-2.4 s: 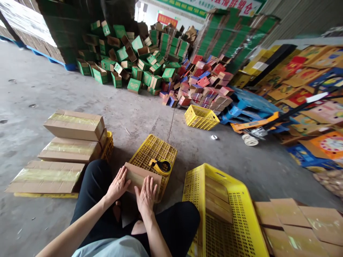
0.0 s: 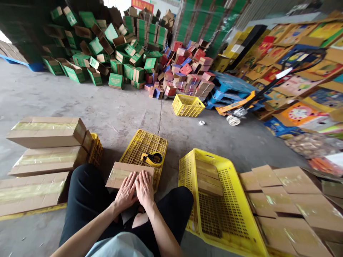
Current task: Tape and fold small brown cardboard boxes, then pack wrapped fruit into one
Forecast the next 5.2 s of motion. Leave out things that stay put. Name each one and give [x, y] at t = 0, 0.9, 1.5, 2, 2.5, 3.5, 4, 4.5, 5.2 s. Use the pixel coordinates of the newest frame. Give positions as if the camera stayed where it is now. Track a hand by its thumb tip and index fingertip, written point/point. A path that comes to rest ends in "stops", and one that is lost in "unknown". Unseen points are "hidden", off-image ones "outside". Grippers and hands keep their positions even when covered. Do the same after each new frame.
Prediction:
small taped brown cardboard box: [130, 176] [131, 177] [130, 178] [131, 177] [131, 176] [134, 176] [134, 177] [135, 177] [143, 176]
left hand: [140, 193]/[139, 177] [144, 194]/[149, 177] [145, 197]/[148, 176] [146, 197]/[149, 176] [146, 193]/[147, 174] [119, 179]/[115, 167] [119, 180]/[119, 169] unknown
right hand: [137, 182]/[140, 173] [147, 186]/[148, 176] [154, 191]/[152, 181] [153, 193]/[151, 182] [145, 182]/[144, 174] [138, 186]/[147, 173] [118, 192]/[126, 178] [140, 193]/[144, 182] [139, 179]/[145, 171]

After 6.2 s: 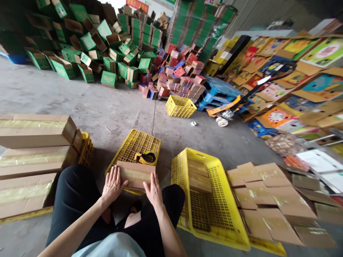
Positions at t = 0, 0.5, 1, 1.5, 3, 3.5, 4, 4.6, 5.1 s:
small taped brown cardboard box: [136, 176] [133, 175] [132, 176] [135, 175] [134, 176] [126, 170] [142, 172] [144, 170] [145, 167]
left hand: [127, 181]/[119, 167] [142, 187]/[147, 177] [140, 187]/[146, 179] [120, 186]/[120, 173] [118, 181]/[114, 170] [124, 180]/[121, 161] [151, 195]/[156, 173] [135, 181]/[136, 161] [137, 177]/[138, 162]
right hand: [145, 183]/[152, 172] [147, 188]/[148, 177] [148, 190]/[146, 183] [147, 181]/[149, 175] unknown

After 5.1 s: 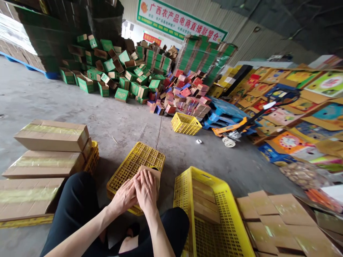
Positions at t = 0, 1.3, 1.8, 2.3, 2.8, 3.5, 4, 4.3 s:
small taped brown cardboard box: [148, 183] [147, 184] [147, 186] [147, 186] [148, 188] [135, 189] [134, 191] [132, 189]
left hand: [138, 193]/[142, 176] [147, 197]/[147, 174] [143, 187]/[141, 170] [145, 191]/[149, 177] [139, 196]/[136, 179] [147, 219]/[147, 188] [144, 213]/[145, 196] [131, 193]/[132, 181]
right hand: [134, 181]/[140, 170] [149, 188]/[156, 176] [164, 187]/[162, 176] [150, 188]/[152, 178] [154, 188]/[158, 178] [159, 199]/[159, 192] [152, 199]/[154, 192] [148, 195]/[153, 187]

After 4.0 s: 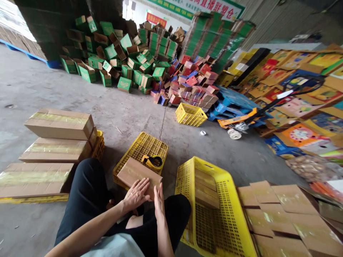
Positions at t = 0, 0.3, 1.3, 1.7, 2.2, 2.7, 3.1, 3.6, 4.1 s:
left hand: [150, 197]/[150, 183] [137, 179]/[138, 169] [131, 177]/[128, 164] [130, 176]/[127, 165] [134, 181]/[135, 169] [136, 187]/[140, 172] [137, 188]/[140, 172] [131, 183]/[137, 170] [134, 171]/[133, 162]
right hand: [157, 185]/[159, 179] [153, 182]/[158, 174] [135, 177]/[139, 170] [133, 176]/[137, 169] [150, 186]/[150, 181] [155, 180]/[153, 181] [149, 175]/[147, 176] [141, 177]/[146, 168] [145, 180]/[152, 172]

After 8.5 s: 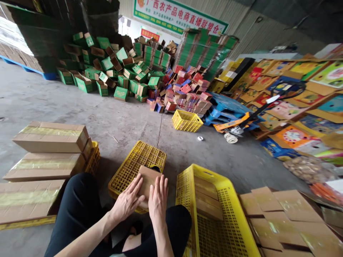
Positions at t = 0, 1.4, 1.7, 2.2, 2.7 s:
left hand: [143, 196]/[143, 178] [145, 198]/[147, 180] [149, 196]/[152, 181] [142, 195]/[141, 174] [150, 195]/[151, 176]
right hand: [150, 187]/[156, 176] [143, 202]/[146, 186] [152, 195]/[153, 180] [146, 196]/[157, 182] [153, 189]/[156, 180]

